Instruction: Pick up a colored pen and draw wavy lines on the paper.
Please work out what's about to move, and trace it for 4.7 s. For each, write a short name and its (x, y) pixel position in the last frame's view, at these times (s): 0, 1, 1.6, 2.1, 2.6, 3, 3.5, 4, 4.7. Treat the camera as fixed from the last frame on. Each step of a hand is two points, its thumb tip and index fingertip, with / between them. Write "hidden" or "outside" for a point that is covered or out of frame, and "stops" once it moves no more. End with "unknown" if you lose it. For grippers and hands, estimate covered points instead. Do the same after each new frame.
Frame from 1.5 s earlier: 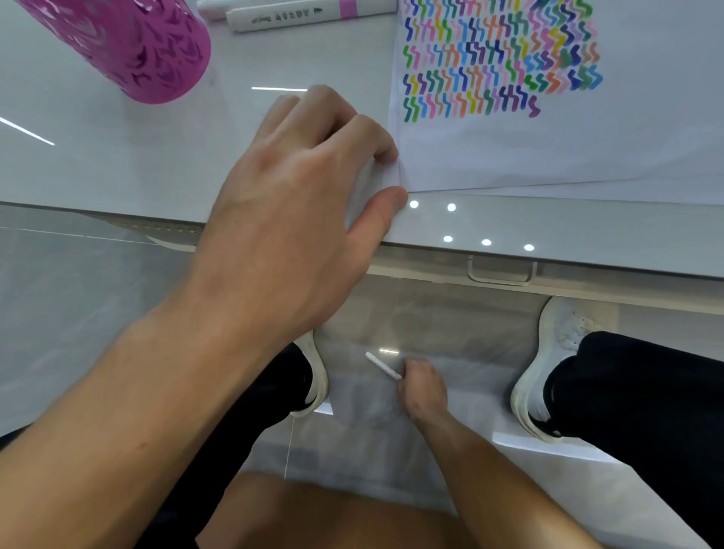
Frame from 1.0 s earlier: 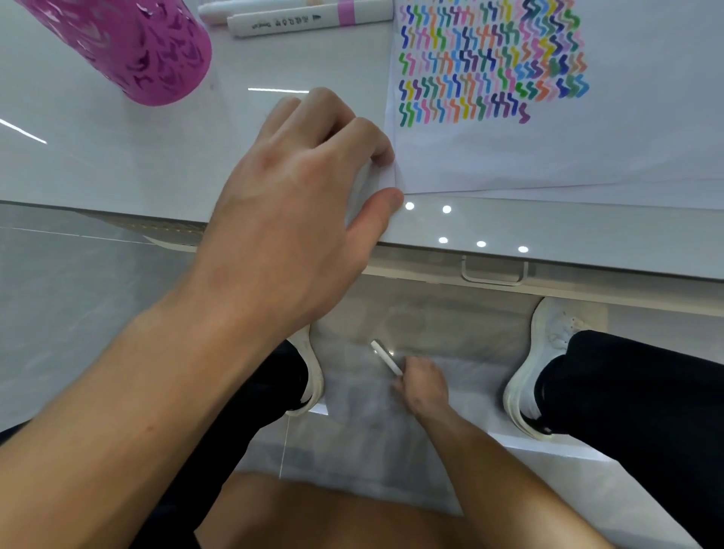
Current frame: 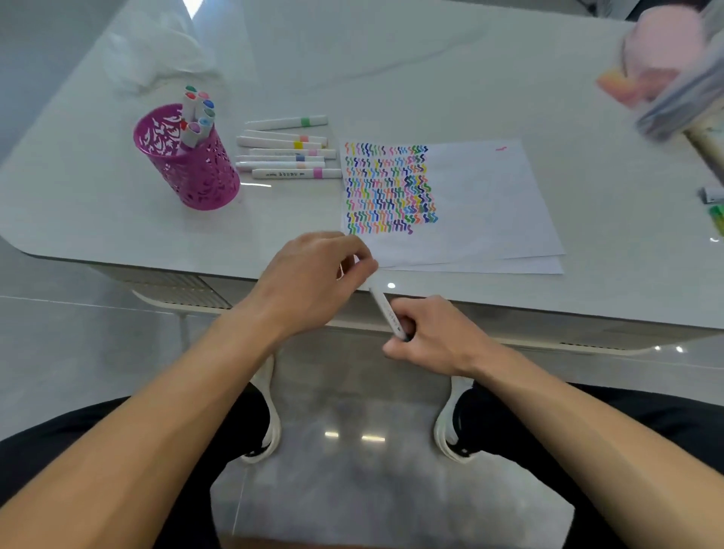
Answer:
white marker with light blue band: (390, 316) (413, 239) (426, 220) (423, 222) (426, 233) (424, 202) (410, 208) (406, 210) (421, 211)
left hand: (372, 256)/(368, 262) (377, 243)/(383, 240) (410, 261)/(406, 260) (414, 219)/(413, 212) (412, 227)/(414, 230) (406, 208)/(404, 204) (401, 216)/(405, 210) (410, 212)/(407, 221) (400, 199)/(405, 185)
right hand: (391, 348)/(414, 336) (421, 246)/(431, 236) (430, 204)/(422, 210) (418, 226)/(408, 227) (413, 229)/(426, 246) (413, 210)/(419, 208) (431, 197)/(434, 198) (416, 210)/(415, 205) (422, 225)/(426, 215)

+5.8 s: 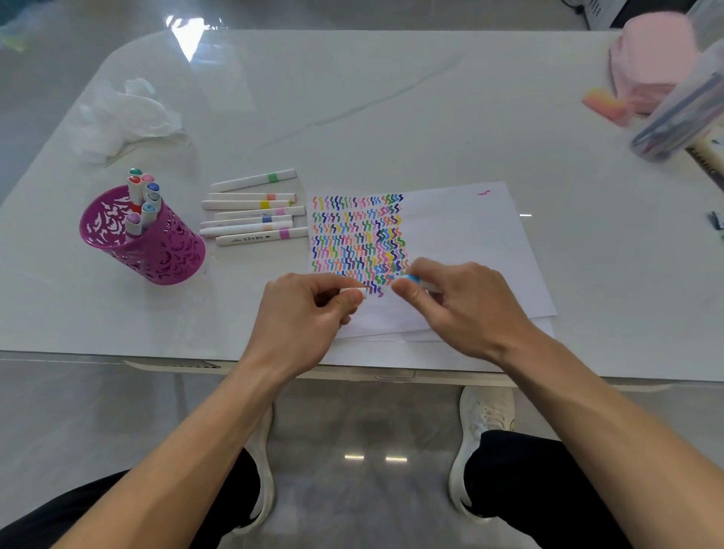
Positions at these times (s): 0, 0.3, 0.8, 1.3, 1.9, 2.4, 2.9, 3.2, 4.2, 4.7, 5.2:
white marker with light blue band: (428, 284) (434, 259) (435, 289) (434, 299) (429, 303) (450, 282) (450, 263) (432, 271) (356, 229) (55, 183) (82, 214)
left hand: (358, 288)/(364, 288) (361, 288)/(362, 282) (363, 308)/(365, 297) (364, 307)/(365, 295) (366, 304)/(366, 291) (363, 304)/(363, 293) (361, 273)/(362, 257) (369, 279)/(377, 261) (324, 237)/(325, 222) outside (71, 208)/(60, 183)
right hand: (396, 278)/(409, 284) (437, 253)/(422, 250) (408, 278)/(398, 282) (408, 296)/(425, 295) (400, 300)/(421, 298) (420, 274)/(434, 271) (419, 258)/(419, 258) (406, 267)/(407, 269) (416, 237)/(416, 240) (421, 241)/(418, 238) (416, 246)/(410, 241)

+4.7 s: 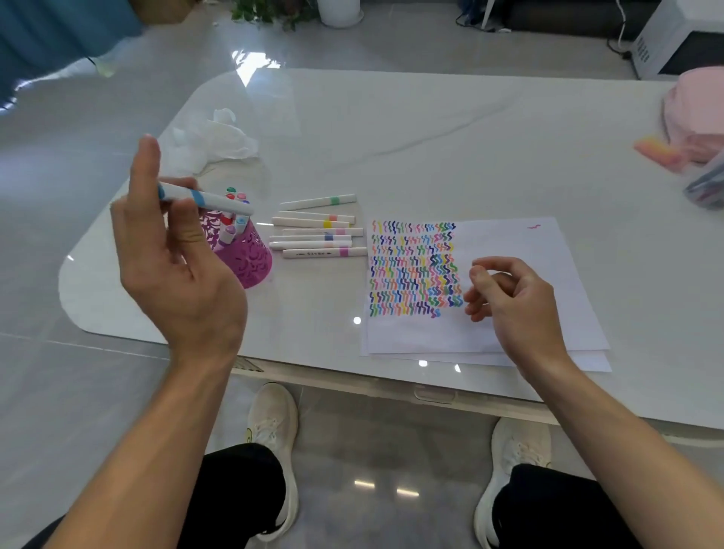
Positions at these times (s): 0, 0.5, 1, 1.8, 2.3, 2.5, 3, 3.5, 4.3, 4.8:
white marker with light blue band: (204, 199) (200, 223) (218, 230) stops
white marker with magenta band: (325, 252) (325, 252) (325, 252) (325, 252) (335, 258) (338, 273) (348, 258) (447, 280) (460, 322) (468, 324)
left hand: (168, 195)/(136, 147) (195, 219)/(188, 197) (208, 240)/(203, 219) (334, 271)/(345, 248) (342, 276)/(343, 252) (350, 281)/(338, 275) (348, 265)/(349, 259) (407, 259)/(414, 234) (426, 310)/(431, 323) (419, 304)/(430, 307)
right hand: (477, 269)/(473, 266) (471, 273)/(465, 268) (473, 275)/(468, 269) (486, 291)/(481, 284) (487, 297)/(482, 290) (488, 299)/(483, 291) (486, 294)/(483, 287) (471, 281)/(464, 283) (430, 325)/(441, 329) (424, 321)/(467, 344)

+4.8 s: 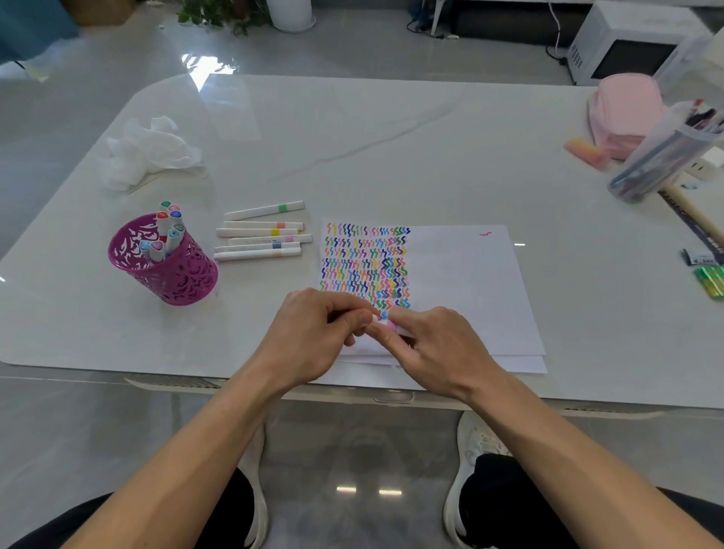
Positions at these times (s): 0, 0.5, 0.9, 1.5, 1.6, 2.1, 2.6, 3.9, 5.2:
white marker with magenta band: (396, 328) (438, 304) (434, 308) (433, 324) (432, 324) (431, 327) (433, 327) (437, 289) (418, 303)
left hand: (364, 309)/(375, 311) (351, 310)/(357, 300) (352, 316)/(354, 304) (351, 318)/(352, 305) (350, 318)/(351, 306) (352, 318)/(350, 309) (351, 319)/(349, 308) (370, 301)/(362, 300) (369, 307)/(380, 307)
right hand: (368, 326)/(411, 345) (440, 286)/(412, 282) (416, 292)/(401, 296) (403, 316)/(425, 322) (404, 315)/(426, 321) (401, 315)/(423, 322) (403, 316)/(423, 324) (413, 285)/(413, 279) (410, 295)/(403, 300)

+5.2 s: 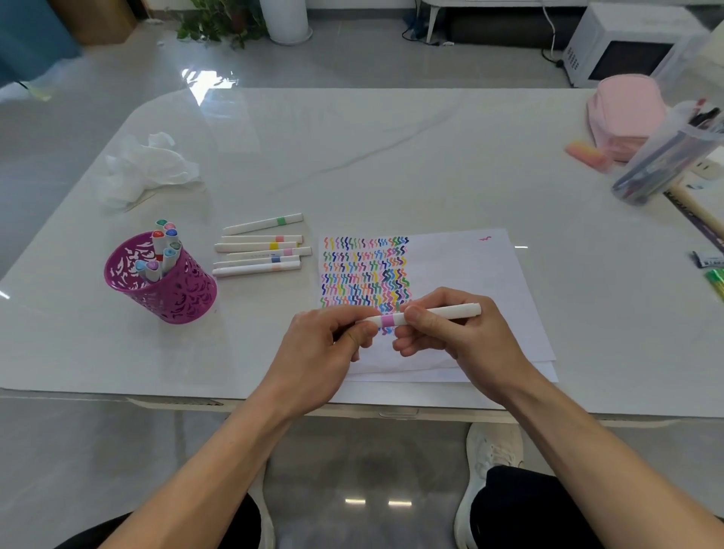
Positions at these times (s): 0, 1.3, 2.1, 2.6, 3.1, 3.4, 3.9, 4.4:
white marker with magenta band: (421, 316) (242, 252) (127, 261) (137, 282) stops
plain white marker: (257, 269) (257, 269) (257, 269) (257, 269) (257, 269) (257, 269) (260, 284) (287, 278)
left hand: (370, 322)/(382, 321) (198, 222)/(189, 190) (112, 258)/(126, 242) (147, 277)/(122, 234) (286, 304)/(298, 284) (289, 296)/(296, 257) (293, 299)/(297, 273) (309, 277)/(309, 272)
right hand: (412, 310)/(405, 314) (406, 305)/(411, 300) (411, 311)/(408, 315) (411, 307)/(406, 311) (420, 300)/(417, 304) (419, 303)/(416, 308) (421, 304)/(418, 308) (423, 301)/(421, 305)

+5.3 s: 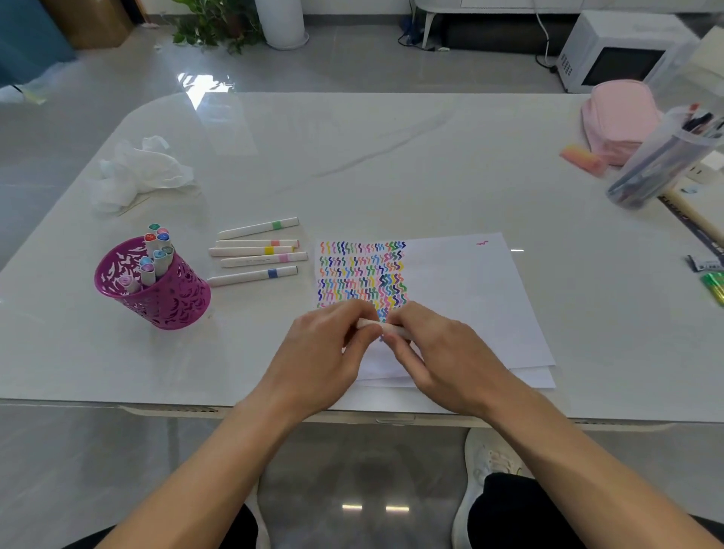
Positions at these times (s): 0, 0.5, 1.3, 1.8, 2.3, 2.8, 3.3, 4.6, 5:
plain white marker: (385, 328) (390, 338) (424, 322) (443, 324) (444, 338) (439, 341) (437, 343) (460, 327) (457, 293)
left hand: (379, 324)/(376, 327) (371, 329)/(384, 331) (370, 325)/(367, 326) (367, 335)/(365, 339) (365, 334)/(366, 337) (368, 335)/(367, 336) (368, 336)/(365, 337) (364, 335)/(364, 340) (363, 329)/(362, 320)
right hand: (387, 335)/(390, 331) (383, 338)/(398, 344) (419, 311)/(407, 315) (407, 316)/(410, 317) (411, 330)/(436, 334) (406, 332)/(430, 338) (402, 332)/(427, 339) (424, 320)/(442, 323) (420, 299)/(420, 290)

